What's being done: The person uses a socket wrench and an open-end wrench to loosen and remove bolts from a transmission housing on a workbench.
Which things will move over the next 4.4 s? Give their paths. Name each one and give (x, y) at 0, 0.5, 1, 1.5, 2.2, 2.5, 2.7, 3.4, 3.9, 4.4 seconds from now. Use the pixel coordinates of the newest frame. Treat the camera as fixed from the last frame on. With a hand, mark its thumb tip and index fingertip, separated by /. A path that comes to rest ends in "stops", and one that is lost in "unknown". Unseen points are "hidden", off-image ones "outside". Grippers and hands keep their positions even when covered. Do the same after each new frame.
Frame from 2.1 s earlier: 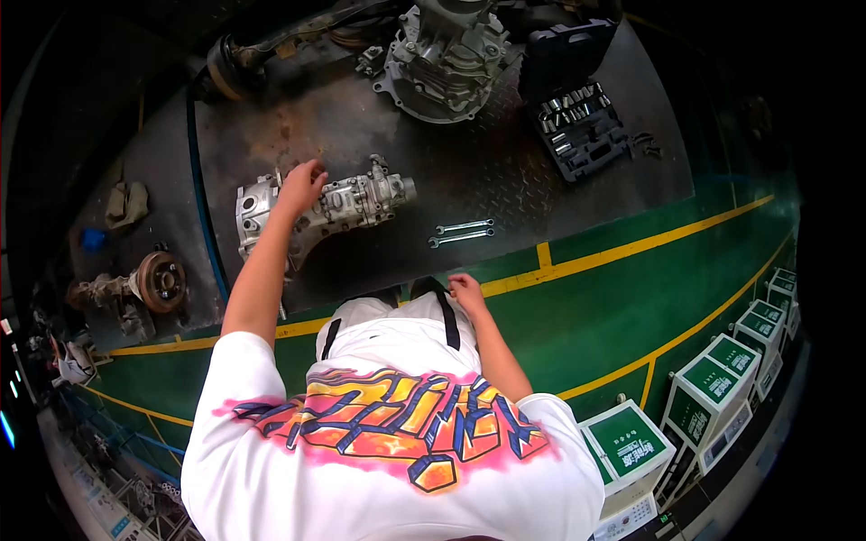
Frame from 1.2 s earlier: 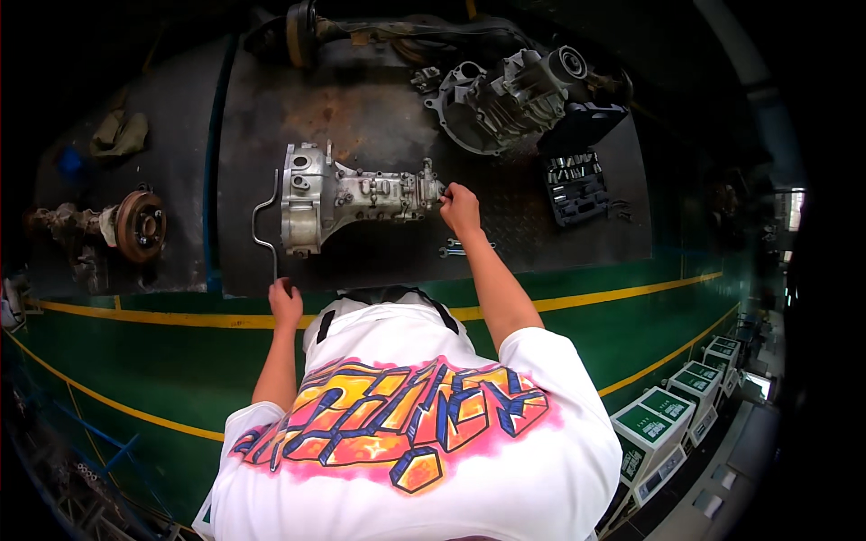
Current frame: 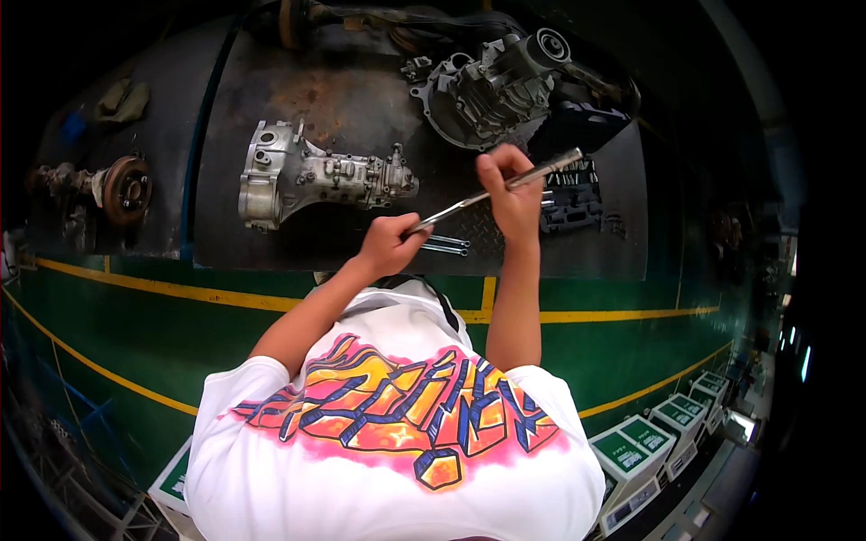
cranked steel speed handle: (480, 197) (485, 203) (459, 171) (433, 114) (468, 173) (434, 172) (432, 165) (390, 162) (426, 158) (419, 117)
chrome socket: hidden hidden hidden (395, 167) (411, 184) (407, 179) (403, 181) (393, 175) (400, 183) (394, 178)
left hand: (428, 226)/(410, 235) (465, 172)/(455, 186) (440, 187)/(435, 169) (290, 160)/(280, 143) (472, 206)/(474, 191) (552, 182)/(550, 152) (573, 187)/(542, 200) (527, 113)/(513, 142) (559, 154)/(541, 179) (547, 122)/(534, 150)
right hand: (478, 157)/(487, 171) (501, 180)/(507, 208) (491, 151)/(498, 179) (468, 115)/(462, 152) (502, 173)/(499, 203) (519, 188)/(513, 211) (523, 162)/(512, 188) (442, 200)/(447, 210) (491, 118)/(486, 144) (425, 109)/(432, 135)

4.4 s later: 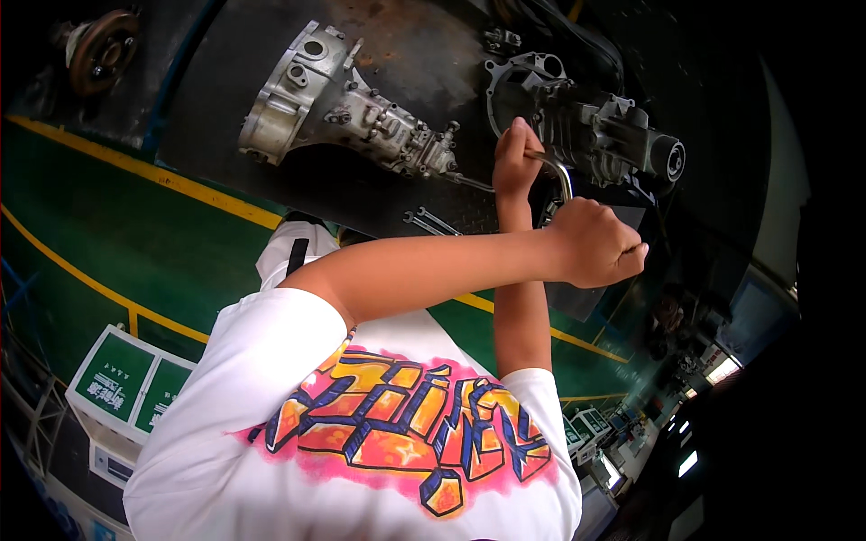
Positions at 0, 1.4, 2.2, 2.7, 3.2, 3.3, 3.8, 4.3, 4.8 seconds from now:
cranked steel speed handle: (539, 157) hidden (341, 221) (325, 208) (334, 211) (333, 210) (327, 211) stops
larger combination wrench: (425, 226) (425, 226) (425, 226) (427, 230) (457, 191) (458, 190) (448, 198) (453, 216) (470, 206)
chrome socket: (452, 176) hidden (432, 255) (401, 220) stops
left hand: (639, 247)/(609, 252) (649, 165)/(613, 164) (175, 236)/(208, 252) (206, 229)/(230, 237) (237, 193)/(250, 202) (241, 184)/(252, 193) (265, 150)/(274, 153) (272, 151)/(280, 151) (274, 159)/(282, 160)
right hand: (519, 116)/(508, 145) (500, 167)/(493, 149) (413, 227)/(424, 219) (416, 221)/(417, 217) (447, 184)/(440, 178) (450, 183)/(446, 179) (443, 190)/(439, 187) (457, 193)/(446, 216) (480, 195)/(464, 179)

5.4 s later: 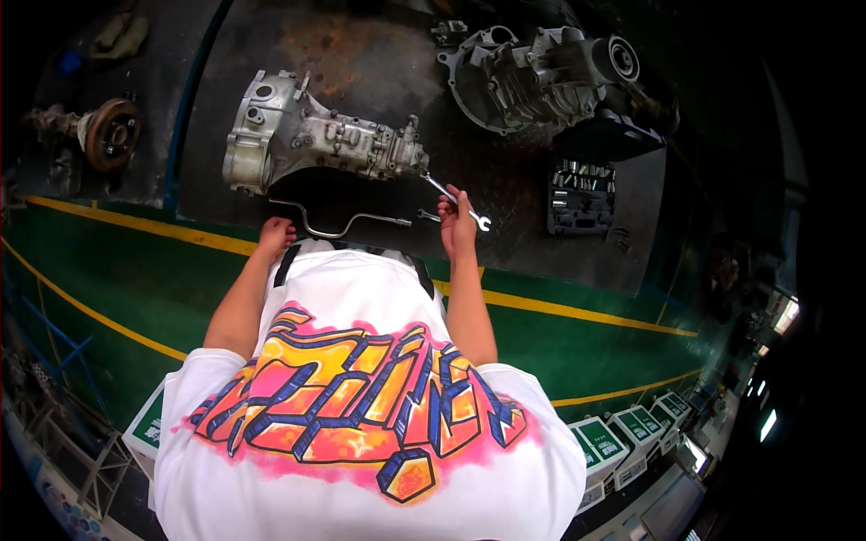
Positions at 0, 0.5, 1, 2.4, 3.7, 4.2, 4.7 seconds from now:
cranked steel speed handle: (333, 235) (333, 235) (333, 235) (333, 235) (321, 230) (419, 233) (555, 280)
larger combination wrench: (456, 200) (456, 188) (483, 205) (477, 182) stops
smaller combination wrench: (436, 218) (436, 218) (436, 218) (454, 178) (480, 243) (495, 222) (495, 222)
chrome socket: (405, 223) (405, 223) (405, 223) (405, 223) (408, 226) (458, 237) hidden
left hand: (289, 214)/(292, 215) (286, 223)/(289, 222) (289, 222)/(291, 222) (274, 249)/(276, 246) (361, 220)/(366, 203) (401, 233)/(410, 230) (528, 270)/(522, 268)
right hand: (465, 189)/(448, 182) (463, 178)/(447, 173) (499, 203)/(487, 196) (446, 162)/(450, 158) (487, 245)/(490, 245) (479, 241)/(479, 222) (589, 244)/(578, 266)

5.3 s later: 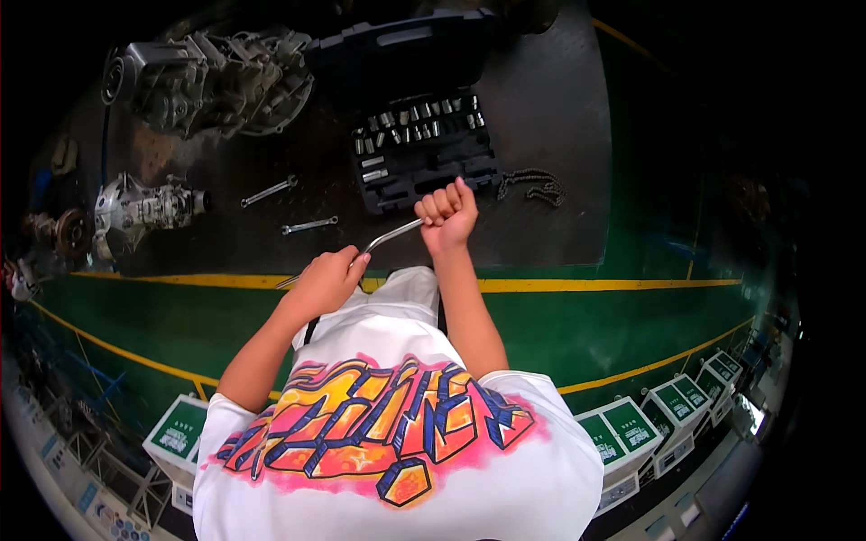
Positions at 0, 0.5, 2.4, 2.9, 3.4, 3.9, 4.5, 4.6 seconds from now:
cranked steel speed handle: (368, 249) (373, 273) (274, 237) (283, 235) (299, 215) (300, 218) (305, 212) (297, 230)
chrome socket: hidden hidden (452, 126) (452, 126) (452, 126) (437, 137) (402, 150) (363, 159)
left hand: (364, 254)/(352, 264) (356, 285)/(350, 298) (261, 242)/(261, 245) (300, 242)/(300, 253) (325, 215)/(314, 218) (327, 216)/(316, 218) (301, 220)/(300, 220) (277, 239)/(278, 238)
right hand: (462, 174)/(459, 206) (542, 157)/(531, 176) (455, 133)/(462, 132) (470, 135)/(475, 120) (471, 134)/(475, 117) (439, 146)/(445, 135) (414, 153)/(402, 140) (379, 158)/(369, 148)

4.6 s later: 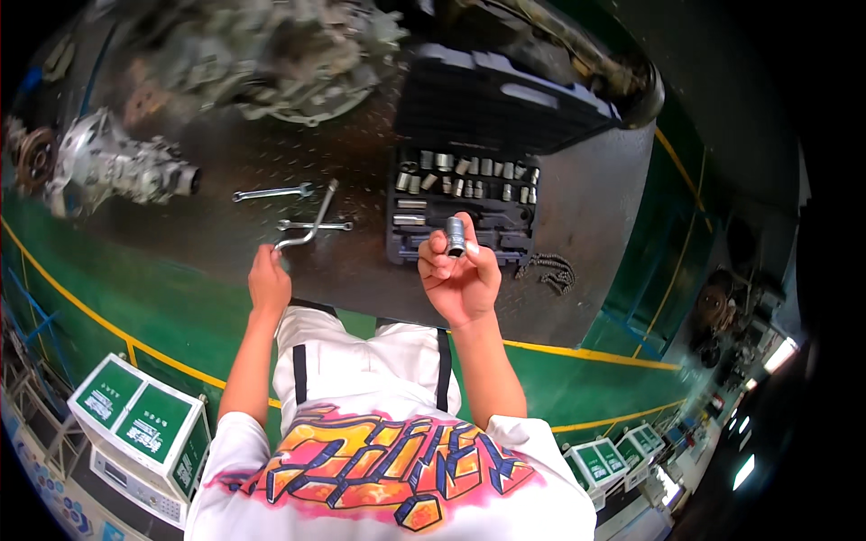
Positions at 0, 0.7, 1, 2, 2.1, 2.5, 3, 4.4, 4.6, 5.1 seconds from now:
cranked steel speed handle: (300, 239) (181, 332) (209, 346) (195, 296) (193, 308) (221, 353) hidden (251, 368) (235, 351) (233, 327)
chrome socket: (456, 237) (180, 171) (179, 179) (445, 270) (482, 246) (511, 195) hidden hidden hidden hidden
chrome socket: hidden hidden hidden hidden hidden hidden (482, 188) (179, 178) stops
left hand: (277, 249)/(279, 247) (180, 341)/(183, 342) (204, 352)/(209, 355) (194, 300)/(197, 306) (192, 309)/(195, 315) (211, 363)/(216, 370) (236, 384)/(241, 390) (253, 371)/(257, 371) (236, 355)/(239, 356) (232, 333)/(236, 331)
right hand: (475, 245)/(462, 221) (185, 171)/(182, 157) (185, 181)/(182, 167) (446, 271)/(444, 270) (483, 245)/(481, 246) (515, 190)/(528, 190) (475, 183)/(490, 177) (189, 168)/(175, 164) stops

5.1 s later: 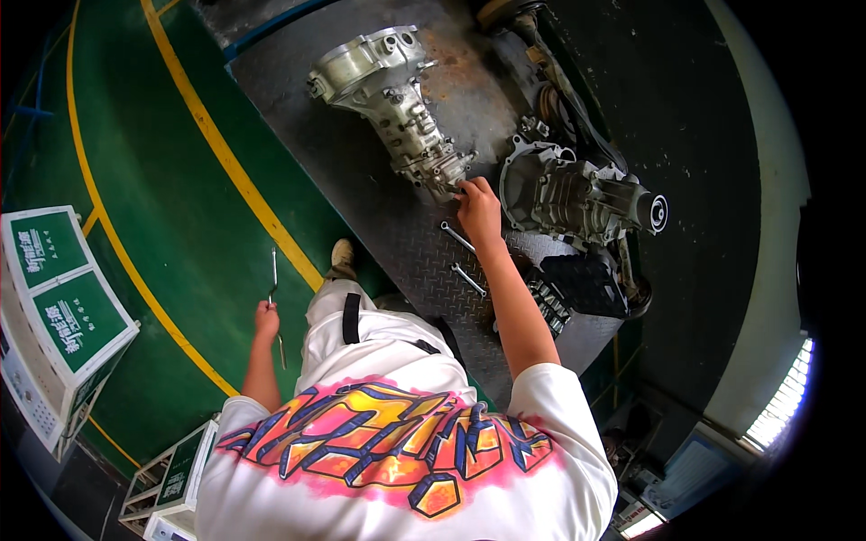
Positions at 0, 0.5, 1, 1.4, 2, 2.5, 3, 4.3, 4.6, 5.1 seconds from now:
cranked steel speed handle: (272, 295) (278, 318) (264, 277) (278, 253) (347, 255) (349, 243) (328, 250) (294, 313) (300, 307) (292, 307)
chrome socket: (460, 191) (459, 190) (501, 253) (598, 330) (621, 356) (622, 354) (581, 325) hidden hidden hidden
chrome socket: hidden hidden hidden hidden hidden hidden hidden hidden (523, 291) (544, 304)
left hand: (269, 300)/(272, 301) (277, 323)/(279, 323) (265, 284)/(266, 287) (274, 262)/(274, 270) (341, 259)/(324, 270) (345, 250)/(330, 257) (320, 258)/(303, 268) (275, 336)/(266, 349) (290, 319)/(278, 331) (279, 319)/(268, 330)
right hand: (462, 192)/(461, 181) (461, 191)/(461, 182) (505, 259)/(503, 245) (598, 345)/(603, 322) (608, 360)/(628, 354) (608, 353)/(626, 355) (572, 333)/(584, 335) (524, 297)/(526, 297) (521, 289)/(528, 287) (548, 310)/(550, 301)

